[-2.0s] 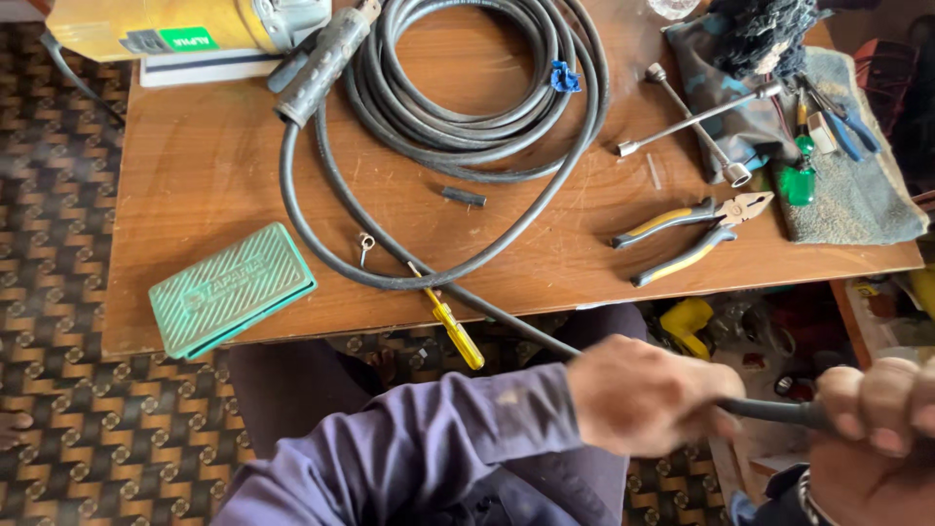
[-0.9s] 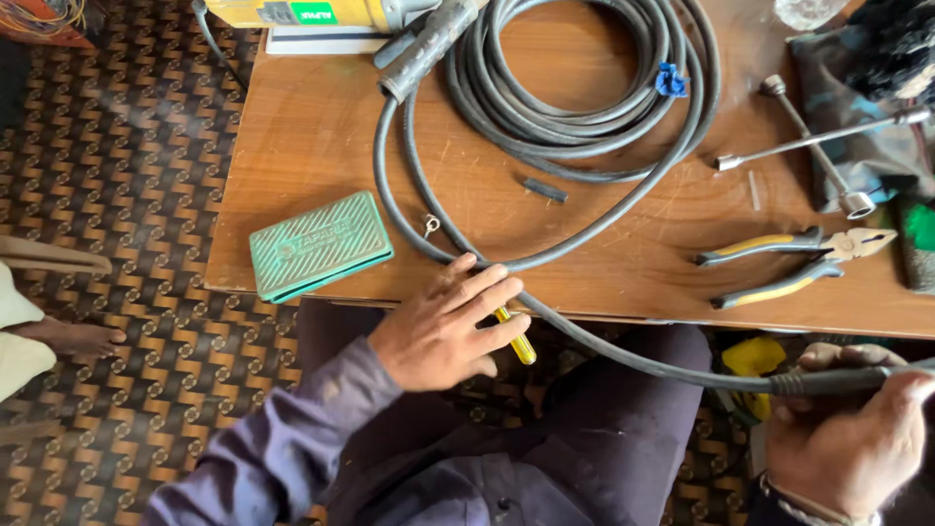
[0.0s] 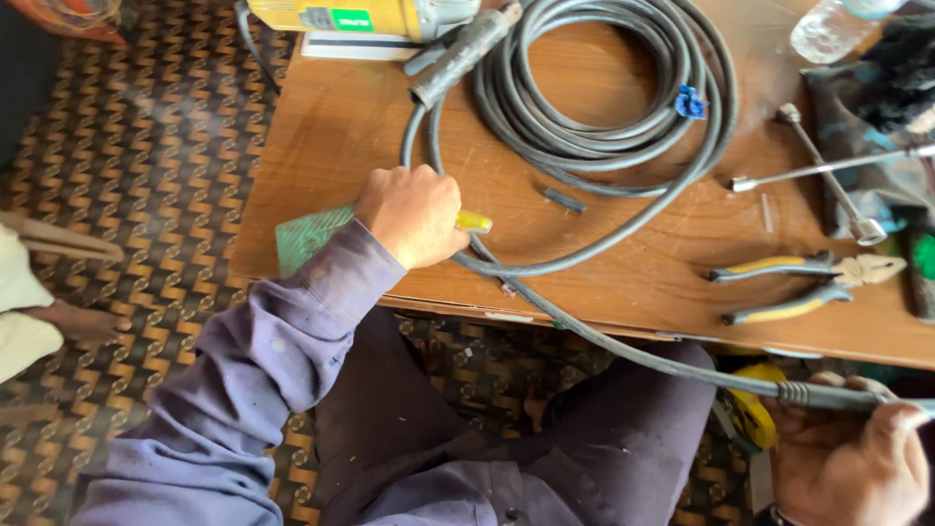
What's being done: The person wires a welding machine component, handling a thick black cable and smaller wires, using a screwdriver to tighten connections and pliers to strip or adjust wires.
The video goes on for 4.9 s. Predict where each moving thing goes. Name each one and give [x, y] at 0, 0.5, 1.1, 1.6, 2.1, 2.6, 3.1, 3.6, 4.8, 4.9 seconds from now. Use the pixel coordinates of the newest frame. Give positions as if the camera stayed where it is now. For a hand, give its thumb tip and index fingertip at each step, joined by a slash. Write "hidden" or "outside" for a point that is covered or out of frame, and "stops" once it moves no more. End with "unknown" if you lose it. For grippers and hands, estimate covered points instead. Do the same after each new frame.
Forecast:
thick black cable: [825, 396] [848, 383] [844, 370] [844, 388] [834, 387] [820, 358] [758, 389] [742, 409] [725, 376] [729, 373]
yellow screwdriver: [462, 221] [305, 144] [311, 172] stops
left hand: [461, 226]/[434, 215] [331, 158]/[309, 161] [496, 311]/[498, 293] [513, 330]/[515, 318] [292, 187]/[287, 182] [529, 316]/[543, 276] [631, 373]/[635, 317] [745, 421]/[756, 380] [739, 380]/[742, 351] [743, 382]/[743, 348]
right hand: [911, 434]/[849, 405] [910, 404]/[873, 390] [890, 393]/[866, 373] [889, 380]/[857, 362] [887, 364]/[845, 352] [919, 345]/[854, 347] [822, 379]/[779, 365] [722, 449]/[739, 390] outside outside

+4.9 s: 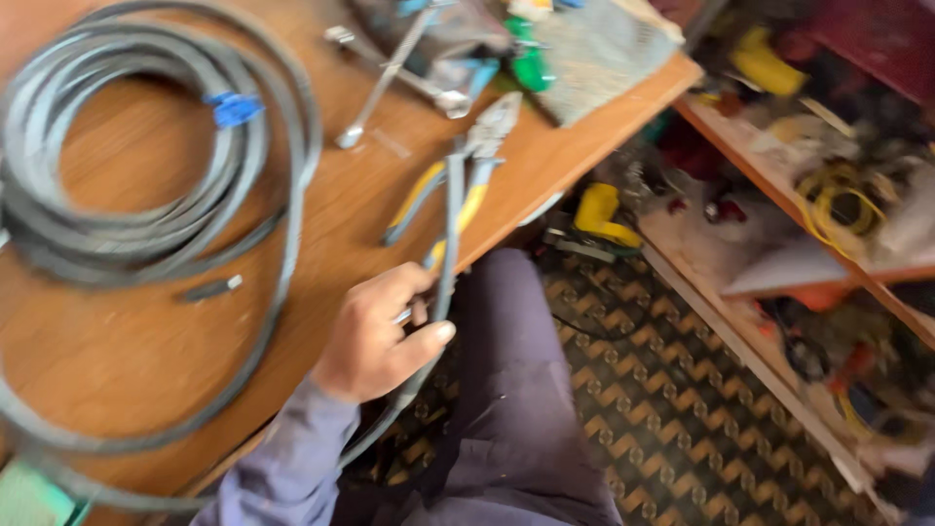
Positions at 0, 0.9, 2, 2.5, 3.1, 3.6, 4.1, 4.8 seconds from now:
thick black cable: [435, 329] [369, 277] [391, 345] [387, 333] [418, 251] [405, 198] [419, 199] [420, 198]
small green-handled knife: hidden [530, 309] [359, 249] [391, 304] [522, 257] [519, 220] [462, 192] [460, 195]
left hand: [447, 329]/[435, 294] [388, 320]/[376, 271] [350, 267]/[347, 259] [329, 272]/[334, 275] [440, 237]/[404, 215] [423, 188]/[421, 159] [423, 200]/[434, 191] [426, 199]/[439, 192]
right hand: [801, 202]/[817, 173] [412, 330]/[391, 291] [370, 272]/[379, 261] [417, 325]/[395, 296] [515, 268]/[504, 260] [513, 240]/[502, 221] [464, 198]/[460, 177] [463, 205]/[459, 186]

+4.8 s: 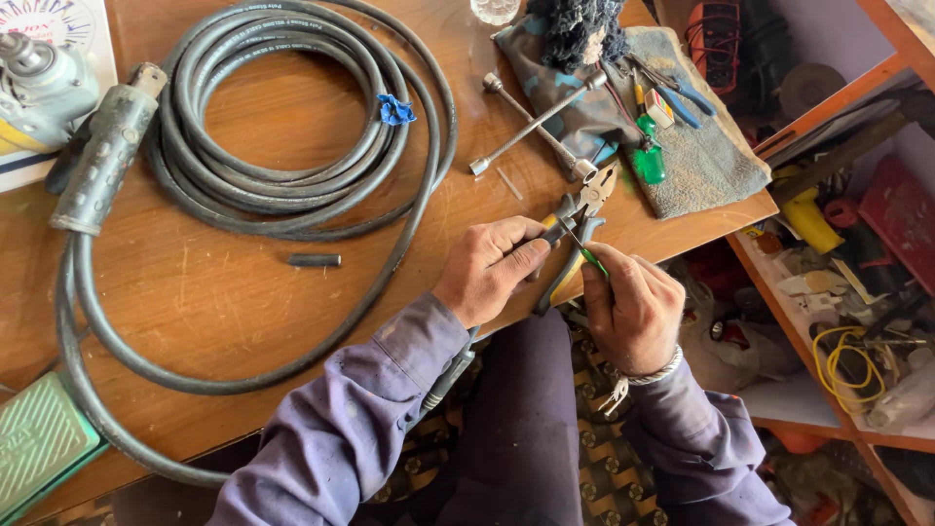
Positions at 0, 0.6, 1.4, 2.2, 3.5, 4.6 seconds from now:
thick black cable: [538, 244] [540, 242] [537, 244] [548, 237] [513, 223] [506, 243]
small green-handled knife: [586, 253] [581, 252] [573, 246] [565, 230] [534, 215] [539, 213]
left hand: [545, 246]/[553, 244] [545, 245]/[551, 247] [552, 252]/[551, 242] [545, 262]/[540, 232] [521, 223]/[521, 225] [496, 212]/[525, 242]
right hand: [583, 262]/[591, 245] [581, 265]/[586, 248] [576, 258]/[583, 253] [579, 241]/[604, 259] [537, 231]/[542, 218] [533, 226]/[534, 204]

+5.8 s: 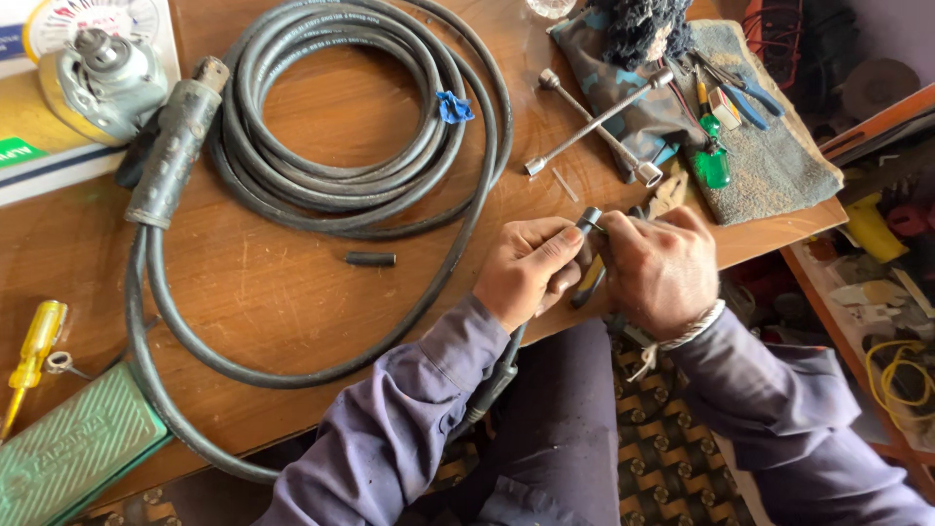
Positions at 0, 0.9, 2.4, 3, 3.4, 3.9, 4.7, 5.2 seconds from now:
thick black cable: [570, 241] [570, 249] [545, 224] [548, 216] [547, 218] [545, 216] [541, 222] [533, 234]
small green-handled knife: [602, 228] [590, 223] [623, 224] [581, 217] [580, 217] [580, 212] [566, 214] [547, 217]
left hand: [574, 229]/[585, 263] [583, 246]/[569, 248] [550, 210]/[563, 231] [539, 199]/[552, 228] [540, 200]/[552, 227] [539, 200]/[550, 226] [552, 227]/[549, 246] [553, 261]/[527, 261]
right hand: [602, 246]/[606, 235] [627, 250]/[645, 263] [615, 232]/[624, 219] [581, 234]/[591, 221] [578, 232]/[589, 221] [579, 225]/[591, 223] [576, 228]/[571, 210] [556, 234]/[553, 199]

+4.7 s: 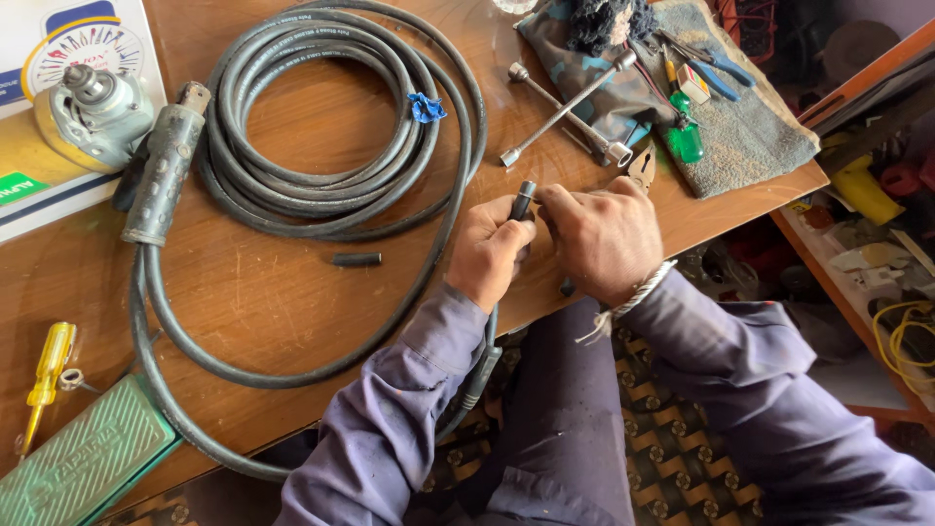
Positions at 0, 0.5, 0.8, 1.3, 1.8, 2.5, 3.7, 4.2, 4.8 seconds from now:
thick black cable: [517, 215] [511, 227] [514, 233] [527, 244] [519, 227] [527, 224] [533, 217] [535, 216] [543, 208]
small green-handled knife: [541, 206] [524, 209] [525, 218] [531, 213] [536, 207] hidden [566, 212] [555, 209] [546, 206]
left hand: [529, 219]/[527, 238] [532, 252]/[507, 254] [528, 265]/[500, 260] [538, 275]/[516, 272] [523, 233]/[524, 250] [542, 228]/[543, 225] [543, 217]/[533, 224] [545, 222]/[535, 226] [543, 235]/[533, 224]
right hand: [551, 219]/[545, 202] [534, 226]/[527, 192] [526, 233]/[519, 195] [516, 232]/[506, 192] [540, 219]/[522, 185] [565, 223]/[551, 189] [566, 221]/[572, 209] [558, 220]/[565, 211] [555, 220]/[566, 225]

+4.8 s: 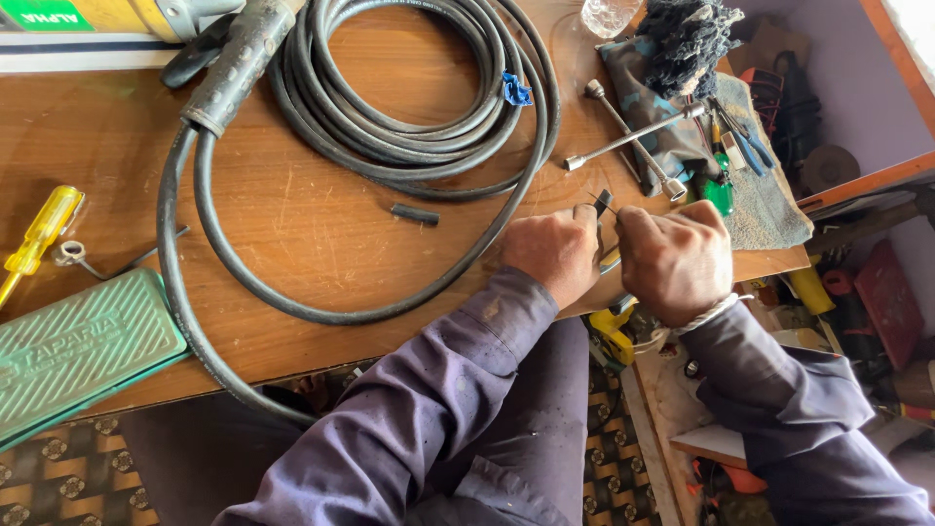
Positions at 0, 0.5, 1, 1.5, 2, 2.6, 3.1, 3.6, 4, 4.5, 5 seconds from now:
thick black cable: [596, 213] [599, 213] [589, 231] [583, 213] [581, 207] [584, 207] stops
small green-handled knife: [612, 209] hidden hidden hidden [629, 226] [614, 229] [618, 231] [621, 241] stops
left hand: [590, 239]/[582, 227] [584, 237]/[579, 233] [586, 237]/[585, 231] [595, 220]/[573, 227] [582, 211]/[584, 210] [582, 209]/[588, 207] [589, 210]/[592, 207] [592, 216]/[598, 211] [589, 219]/[598, 224] stops
right hand: [617, 224]/[627, 230] [615, 228]/[629, 243] [611, 228]/[626, 225] [641, 204]/[645, 216] [631, 235]/[623, 214] [610, 237]/[618, 202] [613, 238]/[625, 197] [614, 244]/[623, 208] [620, 250]/[623, 213] stops

